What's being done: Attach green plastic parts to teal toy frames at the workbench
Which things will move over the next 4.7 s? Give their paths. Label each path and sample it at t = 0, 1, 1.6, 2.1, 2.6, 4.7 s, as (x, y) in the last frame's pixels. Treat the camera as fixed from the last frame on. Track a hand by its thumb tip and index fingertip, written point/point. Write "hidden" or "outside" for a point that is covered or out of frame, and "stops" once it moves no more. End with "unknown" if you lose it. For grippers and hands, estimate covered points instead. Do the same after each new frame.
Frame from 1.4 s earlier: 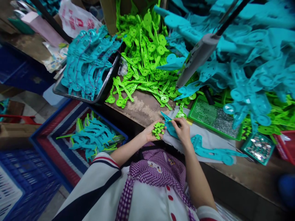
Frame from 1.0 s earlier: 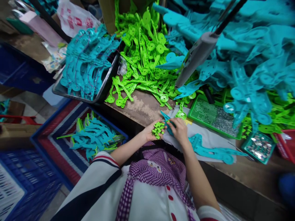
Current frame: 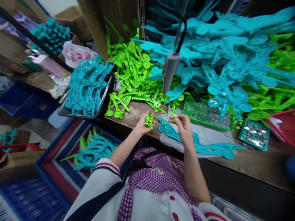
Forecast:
teal toy frame: (195, 141) (195, 141) (195, 141) (195, 141) (190, 145) hidden
handful of small green pegs: (149, 121) (200, 132) (201, 133) (199, 132) (197, 138) (149, 134)
small green peg: (174, 116) (234, 148) (235, 147) (230, 144) (229, 155) hidden
left hand: (149, 111)/(152, 114) (197, 124)/(198, 127) (198, 125)/(200, 129) (198, 127)/(199, 130) (194, 129)/(193, 133) (150, 124)/(151, 128)
right hand: (175, 118)/(174, 117) (232, 147)/(229, 145) (232, 146)/(228, 145) (227, 145)/(225, 144) (236, 153)/(230, 147) (210, 29)/(207, 34)

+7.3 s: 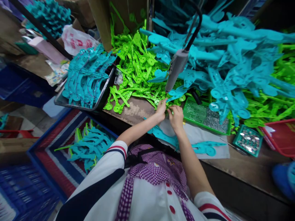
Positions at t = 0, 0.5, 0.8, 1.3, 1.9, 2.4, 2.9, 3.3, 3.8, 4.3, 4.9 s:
small green peg: hidden (184, 120) (201, 137) (210, 142) (220, 147) (219, 147) stops
small green peg: hidden hidden hidden hidden hidden hidden hidden hidden (198, 146) (230, 162) (210, 148)
right hand: (169, 109)/(167, 109) (186, 118)/(184, 117) (202, 134)/(200, 131) (229, 150)/(226, 148) (221, 146)/(217, 144) (221, 147)/(218, 145) (216, 146)/(213, 144) (217, 149)/(222, 145) (193, 148)/(196, 143) (223, 160)/(229, 164) (208, 146)/(207, 144)

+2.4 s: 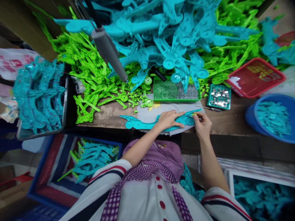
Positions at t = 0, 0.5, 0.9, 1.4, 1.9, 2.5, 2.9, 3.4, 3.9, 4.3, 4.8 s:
small green peg: hidden hidden hidden (171, 123) (201, 125) (179, 121) (149, 113) (133, 122) (128, 120) stops
left hand: (185, 127)/(185, 112) (185, 127)/(185, 112) (187, 120)/(183, 103) (174, 109)/(180, 108) (153, 167)/(152, 168) (145, 169)/(148, 164) (146, 165)/(149, 163) (148, 161)/(149, 157) (134, 128)/(129, 121) stops
right hand: (194, 114)/(193, 113) (190, 115)/(189, 114) (190, 118)/(195, 112) (167, 127)/(170, 121) (195, 126)/(201, 128) (176, 120)/(177, 118) (146, 110)/(147, 110) (130, 121)/(131, 120) (128, 120)/(127, 120) (130, 119)/(128, 118) (129, 118)/(127, 117)

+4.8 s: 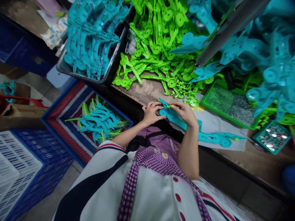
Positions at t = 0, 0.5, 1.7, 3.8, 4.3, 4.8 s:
left hand: (166, 116)/(164, 108) (166, 117)/(164, 108) (166, 117)/(165, 109) (169, 154)/(172, 156) (167, 156)/(164, 150) (176, 154)/(172, 153)

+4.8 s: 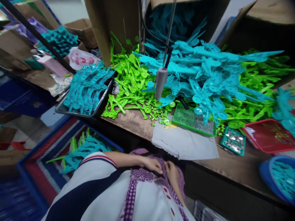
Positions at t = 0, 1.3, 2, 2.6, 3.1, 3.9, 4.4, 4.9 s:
teal toy frame: hidden hidden hidden hidden hidden (207, 135) (178, 141) (176, 141)
left hand: (163, 175)/(160, 176) (142, 165)/(144, 165) (157, 147)/(160, 144) (214, 67)/(218, 53) (194, 76)/(206, 73) (158, 148)/(160, 142) (149, 129)/(151, 127) (143, 131)/(145, 126)
right hand: (167, 161)/(165, 164) (165, 178)/(164, 179) (172, 158)/(169, 158) (177, 151)/(173, 154) (186, 141)/(181, 143) (187, 137)/(191, 137) (158, 134)/(159, 135) (154, 124)/(156, 125)

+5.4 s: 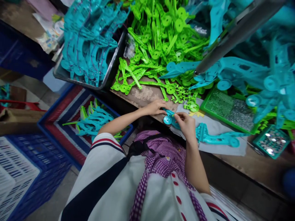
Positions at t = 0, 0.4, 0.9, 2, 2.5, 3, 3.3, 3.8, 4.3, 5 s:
teal toy frame: (201, 133) (200, 133) (199, 132) (230, 138) (215, 134) (219, 132) (239, 149) outside outside hidden
small green peg: (174, 115) (174, 113) hidden (172, 110) (172, 110) (172, 110) (174, 105) hidden hidden hidden
small green peg: hidden hidden hidden (244, 140) (243, 137) (242, 135) (258, 166) hidden hidden hidden
left hand: (167, 114)/(169, 110) (167, 114)/(169, 110) (167, 114)/(169, 110) (206, 147)/(219, 141) (206, 141)/(214, 138) (204, 142)/(215, 137) (215, 158)/(225, 160) (217, 167)/(232, 173) outside unknown
right hand: (174, 114)/(174, 115) (174, 111)/(174, 114) (171, 113)/(171, 114) (253, 139)/(246, 140) (243, 136)/(239, 136) (243, 137)/(236, 134) (248, 158)/(248, 157) unknown

